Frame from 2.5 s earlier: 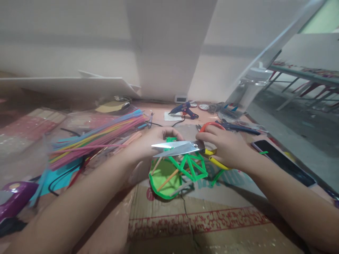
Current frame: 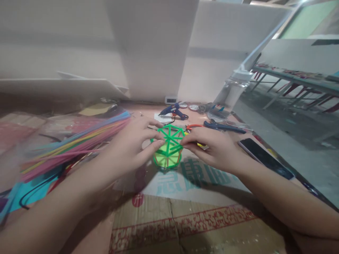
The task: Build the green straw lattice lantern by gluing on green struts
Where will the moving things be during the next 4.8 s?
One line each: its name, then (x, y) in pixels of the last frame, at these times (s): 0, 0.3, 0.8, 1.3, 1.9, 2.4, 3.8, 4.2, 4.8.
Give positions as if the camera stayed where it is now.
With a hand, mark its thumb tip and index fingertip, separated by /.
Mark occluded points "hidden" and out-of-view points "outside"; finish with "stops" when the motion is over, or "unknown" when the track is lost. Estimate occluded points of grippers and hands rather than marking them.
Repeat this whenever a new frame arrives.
long green straw: (176, 148) (174, 150) (221, 142) (174, 149) (222, 143) (226, 134) (225, 128) (218, 121) (230, 121)
left hand: (163, 140)/(164, 144) (165, 145)/(166, 150) (167, 149)/(167, 154) (165, 150)/(166, 155) (168, 151)/(167, 155) (169, 151)/(166, 157) (171, 150)/(165, 153) (169, 150)/(164, 154) (173, 145)/(180, 142)
right hand: (186, 144)/(182, 148) (182, 147)/(177, 150) (184, 147)/(175, 151) (184, 145)/(176, 148) (183, 147)/(175, 151) (188, 141)/(181, 146) stops

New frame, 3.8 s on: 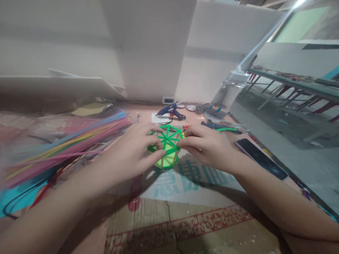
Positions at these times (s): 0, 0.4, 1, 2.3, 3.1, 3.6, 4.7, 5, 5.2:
scissors with yellow and orange handles: (188, 132) (188, 132) (188, 132) (188, 132) (189, 135) (208, 117) (191, 148) (191, 143) (199, 127)
long green straw: (222, 130) (216, 122) (226, 123) (251, 152) (241, 191) (276, 121) (200, 116) (190, 116) (194, 129)
short green strut piece: hidden hidden hidden hidden hidden hidden hidden (162, 122) (154, 119)
left hand: (168, 151)/(162, 155) (166, 151)/(161, 155) (170, 147)/(177, 144) (180, 157)/(185, 157) (157, 138)/(153, 146) (147, 127)/(141, 133) unknown
right hand: (182, 143)/(178, 148) (177, 145)/(176, 148) (180, 144)/(178, 150) (189, 151)/(185, 158) (196, 137)/(189, 127) (203, 121)/(203, 109) (194, 174)/(177, 151) (178, 153)/(177, 145) (187, 134)/(188, 132)

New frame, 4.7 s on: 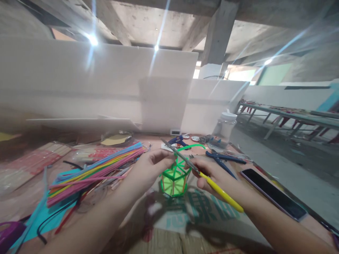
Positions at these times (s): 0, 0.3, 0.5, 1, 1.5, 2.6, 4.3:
scissors with yellow and orange handles: (198, 171) (197, 169) (203, 156) (203, 164) stops
long green straw: (202, 147) (195, 147) (199, 157) (199, 157) (199, 157) (199, 157) hidden
short green strut piece: hidden (175, 151) (169, 149) (165, 147) (172, 156) (183, 230) (147, 134)
blue hot glue gun: (177, 141) (177, 141) (177, 141) (177, 141) (177, 141) (177, 141) (183, 134)
right hand: (200, 186)/(187, 175) (188, 176)/(186, 171) (193, 161)/(195, 160) (207, 170)/(200, 161) (181, 172)/(174, 157) (181, 225)/(172, 236) (180, 140)/(181, 141)

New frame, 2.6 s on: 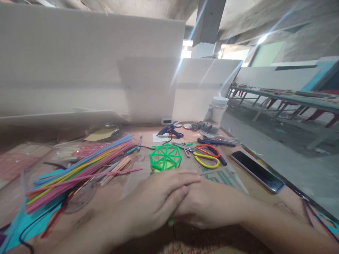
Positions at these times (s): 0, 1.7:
short green strut piece: (171, 222) (131, 126)
blue hot glue gun: (169, 131) (174, 123)
left hand: (188, 189)/(203, 182) (132, 132)/(132, 139)
right hand: (170, 215)/(161, 227) (172, 129)/(173, 130)

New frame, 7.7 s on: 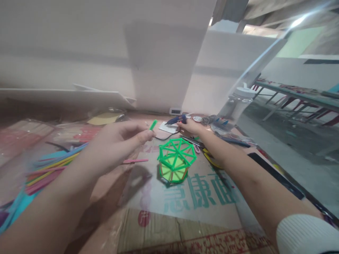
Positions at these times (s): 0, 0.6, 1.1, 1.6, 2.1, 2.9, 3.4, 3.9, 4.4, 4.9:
short green strut piece: (154, 125) (173, 150) (181, 162) (171, 166) (172, 166) (172, 166) hidden hidden hidden hidden
left hand: (156, 133)/(154, 139) (172, 152)/(175, 158) (181, 164)/(185, 169) (165, 157)/(168, 155) (164, 160)/(169, 155) (165, 160)/(169, 156) (167, 161)/(170, 155) (163, 150)/(163, 152) (158, 159)/(167, 146) (160, 149)/(169, 144)
right hand: (178, 124)/(179, 123) (203, 138)/(198, 135) (189, 167)/(179, 167) (189, 166)/(182, 169) (187, 171)/(180, 170) (188, 172)/(180, 169) (199, 154)/(194, 152) (197, 149)/(198, 149) (195, 160)/(190, 146) (199, 167)/(201, 171)

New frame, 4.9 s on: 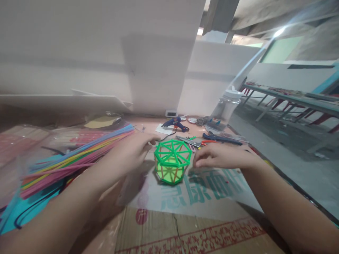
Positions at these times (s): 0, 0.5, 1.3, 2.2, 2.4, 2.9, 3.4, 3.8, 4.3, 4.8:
blue hot glue gun: (174, 123) (175, 122) (186, 117) (211, 149) (209, 150) (209, 151) (208, 151) (209, 151) (210, 155) (210, 126)
left hand: (156, 148)/(165, 143) (164, 150)/(163, 153) (172, 165)/(172, 163) (172, 161)/(168, 167) stops
right hand: (193, 164)/(196, 168) (180, 128)/(182, 123) (182, 125)/(182, 125) (207, 161)/(206, 158) (203, 162)/(204, 157) (203, 161)/(204, 157) (202, 161)/(204, 156) (202, 162)/(203, 156) (205, 167)/(209, 161) (204, 133)/(201, 138)

